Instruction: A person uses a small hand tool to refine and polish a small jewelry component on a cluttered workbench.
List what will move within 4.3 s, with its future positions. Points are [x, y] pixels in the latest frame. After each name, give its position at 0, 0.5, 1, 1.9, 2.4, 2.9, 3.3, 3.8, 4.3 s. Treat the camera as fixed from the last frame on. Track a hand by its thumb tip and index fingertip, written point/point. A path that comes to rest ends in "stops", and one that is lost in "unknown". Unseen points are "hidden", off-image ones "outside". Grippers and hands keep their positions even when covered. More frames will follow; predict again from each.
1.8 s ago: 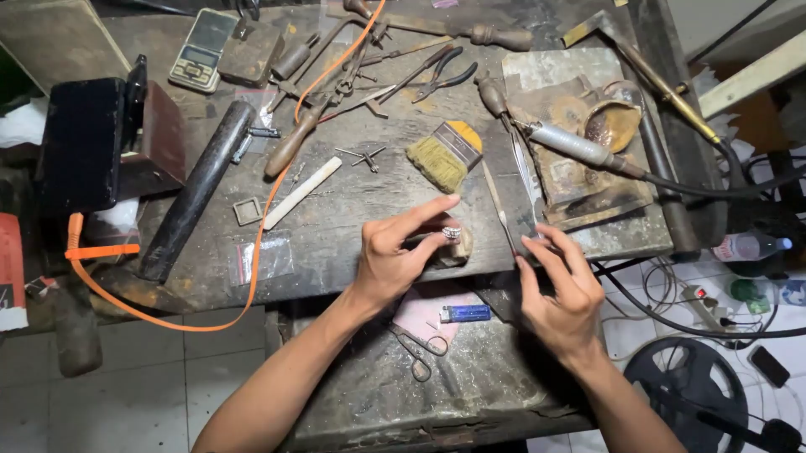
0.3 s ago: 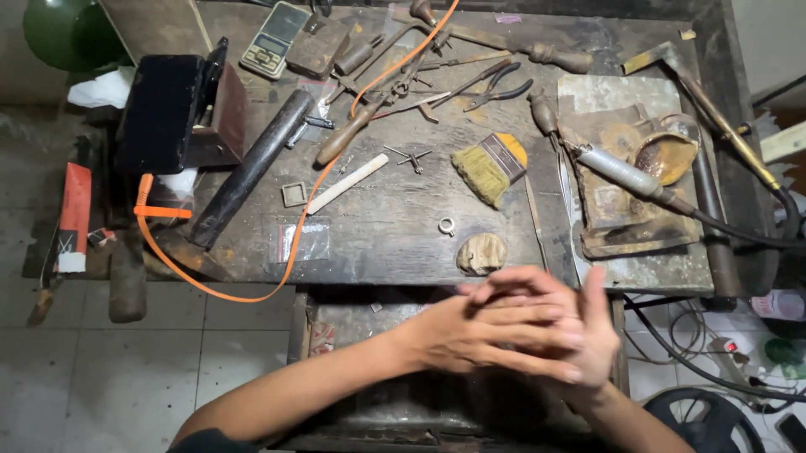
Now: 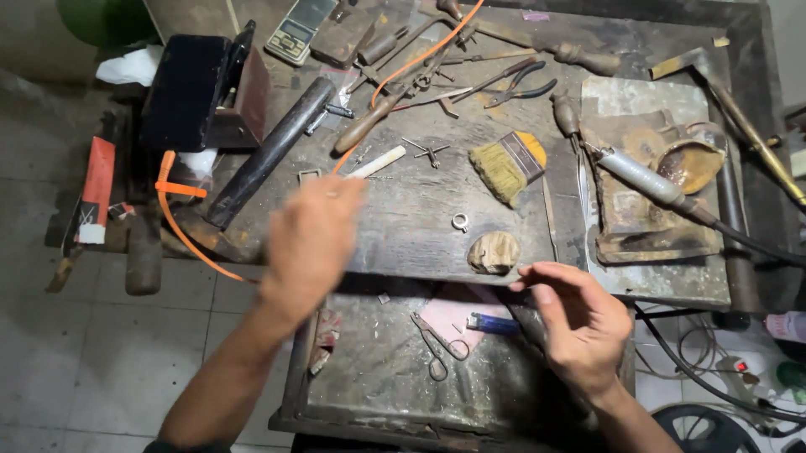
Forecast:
small clear zip bag: [367, 225] [445, 218] [524, 211] [522, 212] [523, 209] [528, 213] stops
left hand: [352, 202]/[356, 195] [409, 205]/[398, 207] [524, 225]/[518, 172] [521, 220]/[538, 187] [521, 217]/[527, 203] [523, 213]/[526, 214] [529, 213]/[527, 221] [528, 210]/[521, 216] [522, 211]/[520, 214]
right hand: [539, 287]/[536, 270] [528, 262]/[531, 254] [551, 214]/[546, 212] [532, 220]/[538, 211] [534, 217]/[537, 215] [545, 220]/[542, 217] stops

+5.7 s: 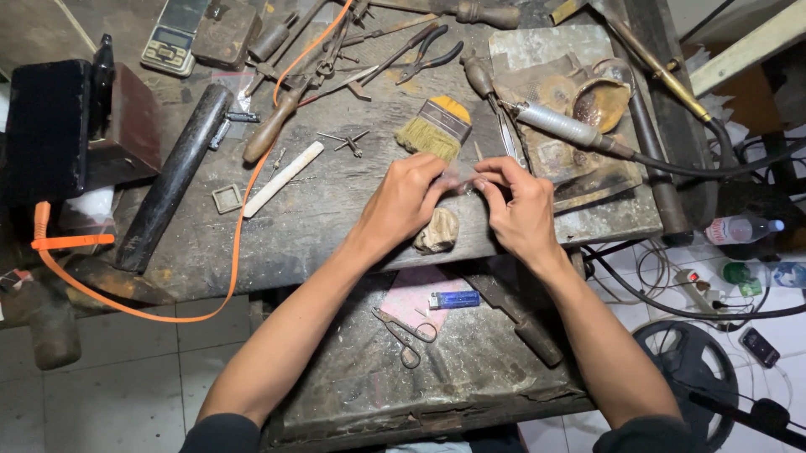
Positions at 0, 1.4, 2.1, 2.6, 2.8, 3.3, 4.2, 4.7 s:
small clear zip bag: [458, 177] [432, 163] [394, 174] stops
thin file with red handle: [479, 151] [479, 151] [479, 151] [479, 151] [479, 151] [479, 151] [445, 89] [451, 88]
left hand: [463, 180]/[454, 184] [428, 169]/[423, 154] [339, 133]/[321, 93] [481, 322]/[513, 311] [470, 282]/[499, 280] [320, 107]/[324, 105] [440, 185]/[442, 178] [282, 180]/[278, 167]
right hand: [476, 181]/[472, 170] [440, 169]/[441, 138] [462, 172]/[467, 156] [509, 219]/[439, 253] [586, 205]/[487, 259] [533, 233]/[542, 197] [452, 136]/[438, 124] [479, 137]/[462, 114]

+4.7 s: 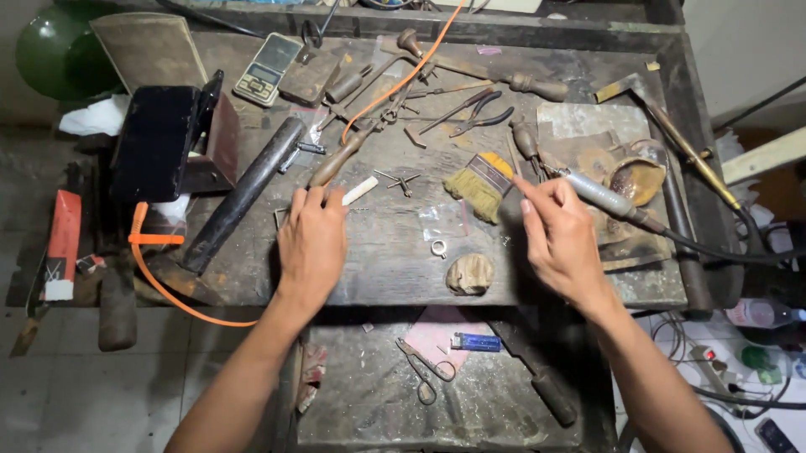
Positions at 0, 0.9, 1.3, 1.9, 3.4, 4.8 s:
square rusty steel block: [310, 78] [310, 78] [310, 78] [310, 78] [489, 199] [489, 205]
thin file with red handle: [515, 161] [528, 187] stops
left hand: [341, 212]/[340, 201] [330, 205]/[327, 189] [413, 221]/[416, 209] [296, 184]/[295, 168] [477, 232]/[478, 171] [448, 248]/[457, 236]
right hand: [528, 202]/[514, 179] [522, 223]/[512, 211] [498, 224]/[499, 218] [526, 240]/[525, 218] [545, 248]/[536, 234] [534, 260]/[521, 251]

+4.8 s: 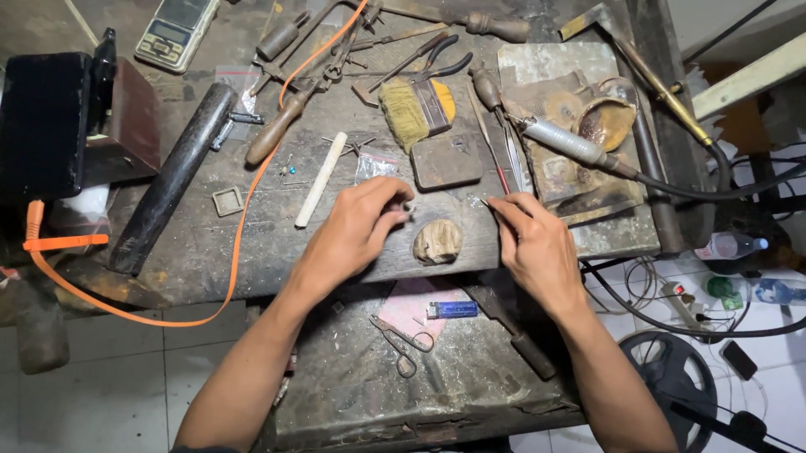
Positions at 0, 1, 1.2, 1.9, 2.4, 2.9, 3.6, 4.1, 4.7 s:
small silver ring: [408, 208] [424, 202] [452, 218] [463, 225] stops
left hand: [407, 214]/[415, 200] [425, 212]/[428, 193] [450, 221]/[455, 207] [458, 224]/[467, 215] [460, 236]/[468, 219] [467, 240]/[472, 220] [469, 233]/[473, 220] stops
right hand: [501, 217]/[488, 208] [503, 217]/[491, 209] [507, 220]/[496, 211] [489, 241]/[477, 229] [489, 242]/[475, 226] [488, 242]/[474, 228] [483, 247]/[468, 231] stops

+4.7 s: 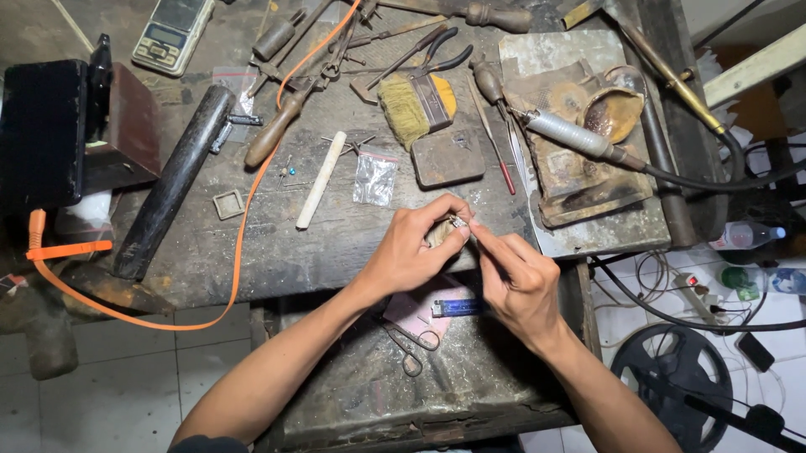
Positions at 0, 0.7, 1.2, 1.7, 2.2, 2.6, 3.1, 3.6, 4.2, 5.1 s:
right hand: [484, 244]/[466, 232] [488, 249]/[468, 234] [488, 249]/[467, 235] [488, 249]/[468, 235] [486, 247]/[467, 235] [487, 246]/[466, 233] [484, 245]/[464, 233] [484, 250]/[464, 233] [497, 211]/[485, 202] [492, 208]/[483, 203]

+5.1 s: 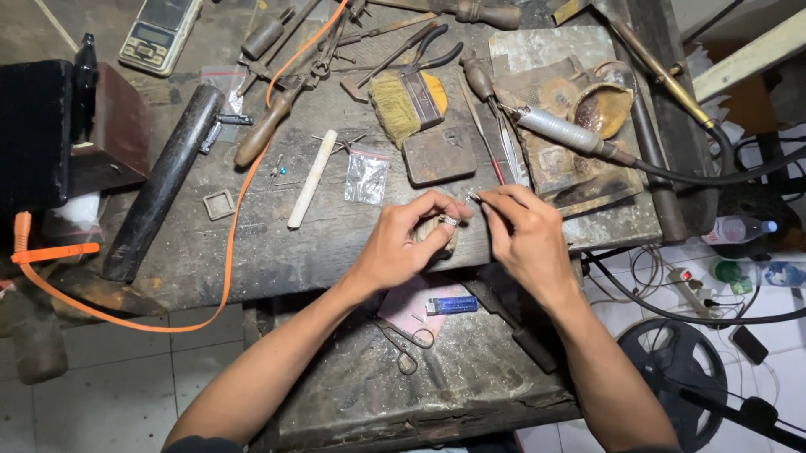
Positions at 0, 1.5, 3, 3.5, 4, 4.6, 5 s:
right hand: [485, 206]/[477, 201] [477, 237]/[460, 227] [492, 241]/[468, 226] [474, 164]/[454, 160] [496, 211]/[482, 200] [491, 203]/[480, 196] [491, 205]/[480, 198]

